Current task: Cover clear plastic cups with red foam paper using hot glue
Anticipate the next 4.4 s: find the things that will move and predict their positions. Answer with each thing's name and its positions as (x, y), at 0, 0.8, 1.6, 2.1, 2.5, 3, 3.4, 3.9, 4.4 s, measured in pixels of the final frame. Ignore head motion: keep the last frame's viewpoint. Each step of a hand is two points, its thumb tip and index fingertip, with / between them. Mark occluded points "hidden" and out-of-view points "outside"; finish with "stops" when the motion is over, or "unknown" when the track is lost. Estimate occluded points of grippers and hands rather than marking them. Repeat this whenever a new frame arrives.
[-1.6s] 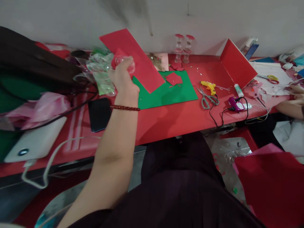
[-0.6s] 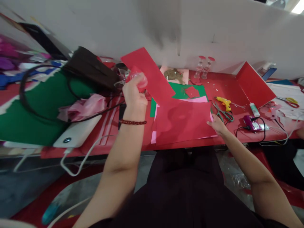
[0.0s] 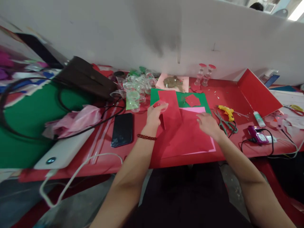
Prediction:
clear plastic cup: (160, 106) (175, 108) (180, 116) (180, 112) (183, 110) (183, 111) (178, 109) stops
long red foam strip: (171, 110) (183, 105) stops
gray-green handled scissors: (222, 122) (222, 122) (222, 122) (222, 122) (222, 122) (222, 122) (222, 122) (222, 122) (233, 119)
left hand: (169, 104)/(163, 104) (177, 107)/(172, 104) (183, 117)/(179, 111) (183, 112)/(179, 110) (187, 111)/(181, 107) (186, 111)/(181, 108) (179, 106)/(174, 106) (178, 105)/(175, 104) (177, 102)/(177, 102)
right hand: (199, 119)/(196, 117) (186, 109)/(185, 108) (185, 115)/(186, 118) (183, 110)/(186, 114) (186, 109)/(188, 111) (186, 112)/(188, 114) (201, 116)/(202, 116) (222, 129)/(222, 121) (229, 126)/(229, 119)

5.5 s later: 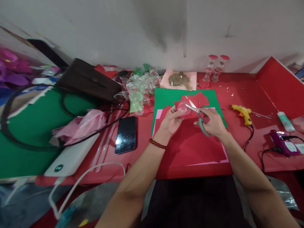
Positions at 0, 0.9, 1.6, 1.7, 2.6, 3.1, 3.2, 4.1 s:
gray-green handled scissors: (199, 114) (200, 114) (199, 115) (199, 115) (198, 117) (198, 117) (198, 117) (212, 109)
right hand: (194, 121)/(196, 112) (196, 119)/(197, 112) (194, 122)/(196, 114) (193, 123)/(196, 115) (194, 122)/(196, 121) (194, 125)/(196, 122) (194, 126)/(196, 122) (202, 111)/(205, 108)

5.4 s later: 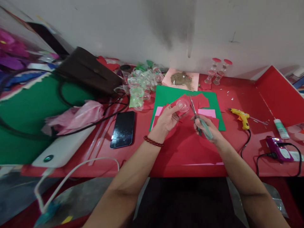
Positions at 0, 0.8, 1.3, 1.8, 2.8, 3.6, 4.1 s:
right hand: (193, 119)/(192, 121) (190, 120)/(191, 121) (189, 120)/(191, 121) (189, 121)/(192, 120) (194, 119)/(195, 122) (190, 122)/(193, 123) (188, 123)/(193, 123)

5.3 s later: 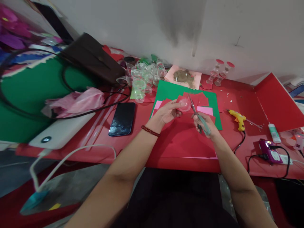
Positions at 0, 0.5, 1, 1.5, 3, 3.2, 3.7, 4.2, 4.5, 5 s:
left hand: (185, 104)/(182, 102) (184, 102)/(180, 100) (183, 99)/(181, 100) (183, 99)/(182, 100) (184, 102)/(181, 104) stops

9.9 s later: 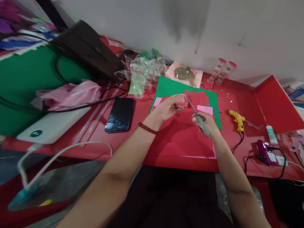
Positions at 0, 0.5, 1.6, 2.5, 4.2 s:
clear plastic cup: (182, 101) (187, 105) (184, 107) (183, 107) hidden
gray-green handled scissors: (197, 115) (198, 113) (198, 116) (199, 115) (216, 114)
left hand: (184, 99)/(184, 97) (189, 105)/(188, 102) (186, 107)/(186, 105) (186, 108)/(185, 106) unknown
right hand: (188, 118)/(192, 119) (192, 116)/(193, 117) (191, 121)/(193, 120) (192, 119)/(194, 118) (196, 110)/(193, 106)

